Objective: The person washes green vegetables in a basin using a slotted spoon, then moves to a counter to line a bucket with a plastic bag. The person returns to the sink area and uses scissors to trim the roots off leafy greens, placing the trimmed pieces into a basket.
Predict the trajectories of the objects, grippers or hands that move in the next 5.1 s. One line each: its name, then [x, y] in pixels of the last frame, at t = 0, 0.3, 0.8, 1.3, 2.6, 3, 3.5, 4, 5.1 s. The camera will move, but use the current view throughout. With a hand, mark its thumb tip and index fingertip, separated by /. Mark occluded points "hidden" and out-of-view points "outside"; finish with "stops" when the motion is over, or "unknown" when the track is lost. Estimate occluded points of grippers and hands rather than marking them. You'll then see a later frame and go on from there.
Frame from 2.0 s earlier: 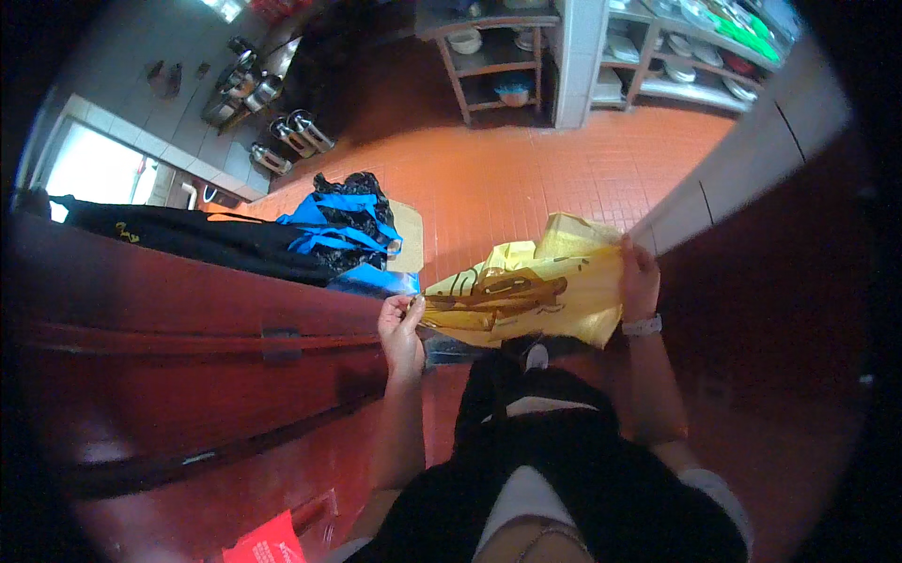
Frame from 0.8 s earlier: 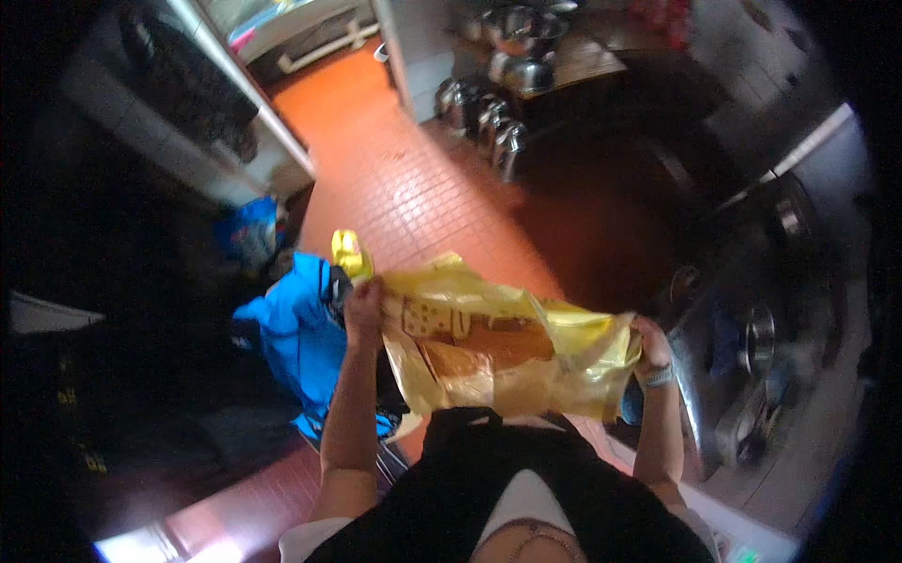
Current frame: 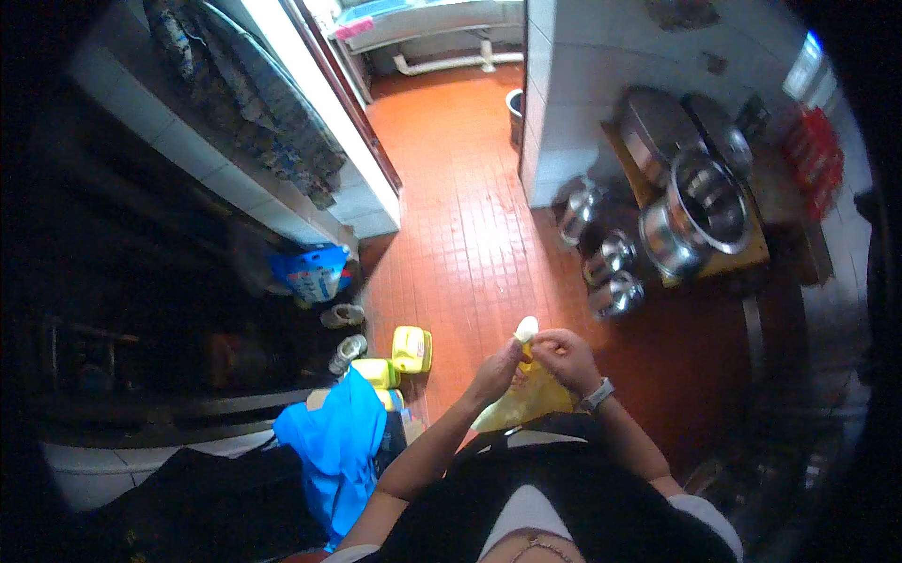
yellow plastic bag: [527, 387] [487, 242] [441, 129] [418, 83] [464, 10] [475, 7] [502, 4] outside outside
left hand: [514, 342]/[525, 342] [486, 231]/[474, 213] [436, 117]/[432, 117] [385, 91]/[389, 90] [448, 8]/[453, 9] outside outside outside outside/[532, 9]
right hand: [536, 348]/[535, 339] [492, 228]/[491, 223] [449, 116]/[451, 119] [443, 61]/[442, 66] [487, 8]/[486, 9] [504, 17]/[506, 17] [525, 19]/[528, 19] [532, 15]/[545, 22] [551, 8]/[549, 7]

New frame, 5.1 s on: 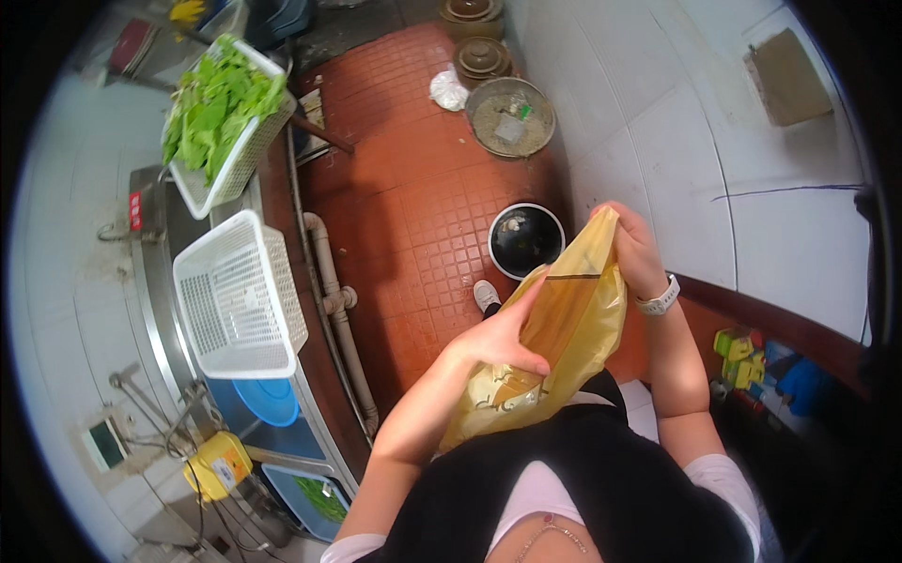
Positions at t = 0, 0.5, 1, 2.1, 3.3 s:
yellow plastic bag: [557, 338] [553, 313] [523, 276] [508, 255] [523, 251]
left hand: [550, 372]/[553, 266] [528, 315]/[535, 302] [497, 288]/[507, 286] [487, 259]/[483, 269] [494, 226]/[491, 230]
right hand: [603, 214]/[587, 218] [590, 232]/[582, 229] [548, 244]/[564, 250] [542, 266]/[542, 269] [548, 219]/[553, 221]

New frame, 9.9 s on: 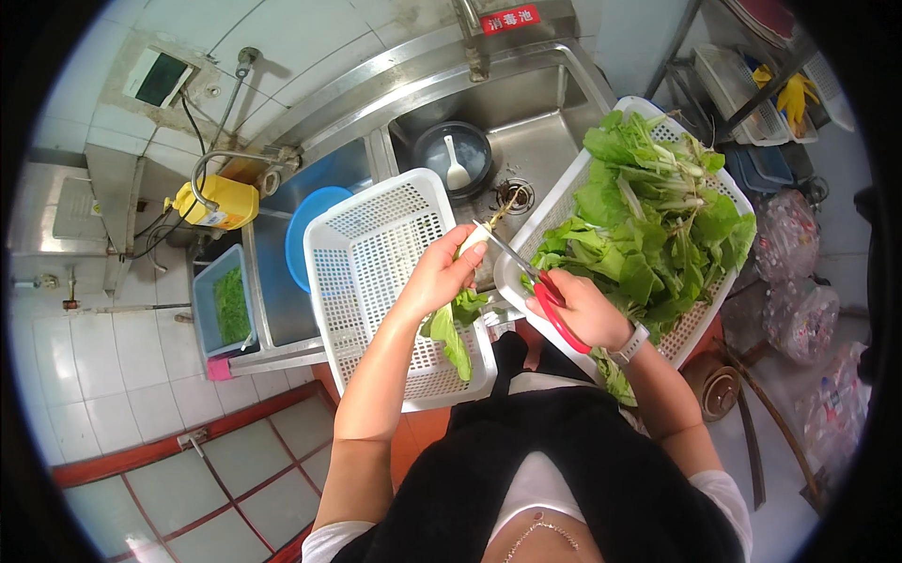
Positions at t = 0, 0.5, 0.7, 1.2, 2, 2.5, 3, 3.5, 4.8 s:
red-handled scissors: [538, 281] [529, 273] [560, 278] [696, 344] [725, 320] [597, 276] [541, 268] [596, 286] [711, 299]
small leafy green plant: [455, 298] [418, 301] [401, 312] [409, 306] [409, 306] [409, 306] hidden hidden hidden
leafy green plant: hidden hidden hidden [664, 218] [752, 245] [536, 280] [462, 281] [426, 298] hidden
left hand: [485, 249]/[489, 242] [430, 256]/[433, 248] [400, 264]/[387, 237] [670, 210]/[670, 197] [690, 165]/[699, 145] [555, 245]/[555, 223] [503, 234]/[506, 234] [433, 239]/[409, 208] [664, 126]/[681, 112]
right hand: [529, 304]/[550, 303] [522, 279]/[528, 300] [558, 284]/[556, 305] [693, 348]/[678, 355] [717, 328]/[709, 327] [586, 306]/[594, 284] [531, 285]/[556, 288] [586, 295]/[590, 309] [696, 311]/[697, 316]

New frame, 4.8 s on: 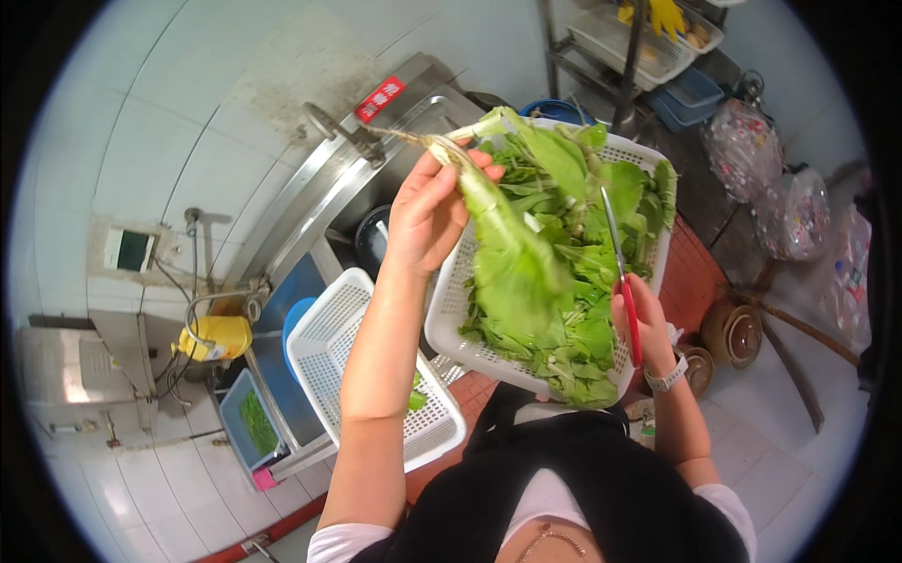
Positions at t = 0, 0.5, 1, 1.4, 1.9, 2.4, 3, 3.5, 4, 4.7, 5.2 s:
red-handled scissors: [623, 280] [465, 317] [438, 326] [447, 320] [483, 313] [573, 318] [669, 334] [611, 286] [457, 329] [460, 330] [574, 302]
long-rooted leafy green plant: [505, 236] [377, 301] [373, 318] [372, 359] [358, 379] [418, 403] [418, 403] [418, 403] hidden hidden hidden
bushy leafy green plant: hidden hidden hidden hidden hidden hidden [566, 185] [493, 230] [360, 373] [377, 374] [381, 386]
left hand: [446, 170]/[468, 140] [395, 292]/[392, 275] [389, 311]/[383, 292] [377, 312]/[386, 298] [357, 358]/[351, 333] [452, 257]/[446, 236] [566, 175]/[574, 153] [484, 198]/[501, 179] [394, 325]/[406, 312] [397, 322]/[409, 319] [393, 335]/[385, 317]
right hand: [609, 300]/[616, 303] [461, 345]/[474, 323] [427, 346]/[457, 338] [435, 332]/[461, 342] [476, 321]/[486, 336] [564, 325]/[564, 338] [661, 337]/[652, 349] [598, 306]/[603, 306] [452, 359]/[469, 335] [448, 346]/[476, 344] [567, 306]/[559, 310]

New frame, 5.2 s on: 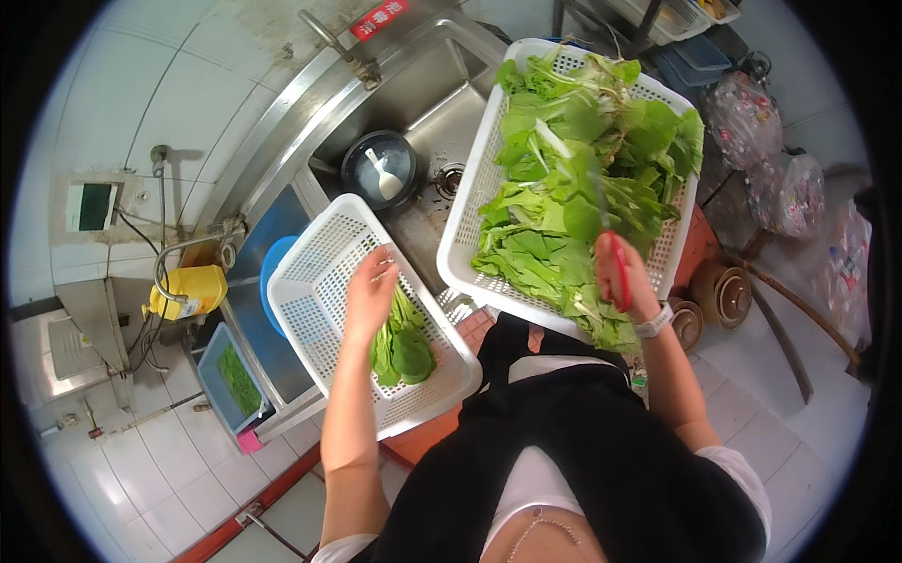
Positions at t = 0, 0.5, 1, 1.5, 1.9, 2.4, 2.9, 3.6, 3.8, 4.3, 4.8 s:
red-handled scissors: [609, 236] [691, 255] [597, 249] [488, 258] [480, 264] [497, 253] [655, 250] [668, 252] [672, 261] [689, 271] [679, 262]
pale broad-leafed green plant: hidden [535, 212] [533, 255] [398, 333] [389, 329] [352, 348] [383, 305] stops
white-stemmed leafy green plant: hidden hidden hidden hidden hidden hidden hidden [592, 185] [587, 188] [573, 172] [530, 169]
left hand: [396, 270]/[385, 249] [526, 211]/[512, 217] [485, 214]/[473, 193] [430, 255]/[433, 233] [428, 257]/[435, 242] [356, 293]/[359, 283] [513, 200]/[516, 192] [555, 189]/[557, 168] [591, 174]/[582, 165] [585, 155]/[569, 145] [549, 155]/[527, 133]
right hand: [603, 240]/[591, 244] [689, 256]/[676, 273] [584, 277]/[597, 252] [490, 294]/[504, 254] [473, 291]/[498, 269] [488, 271]/[513, 274] [647, 253]/[641, 268] [663, 254]/[654, 269] [664, 263]/[656, 278] [680, 272]/[671, 284] [670, 264]/[662, 278]

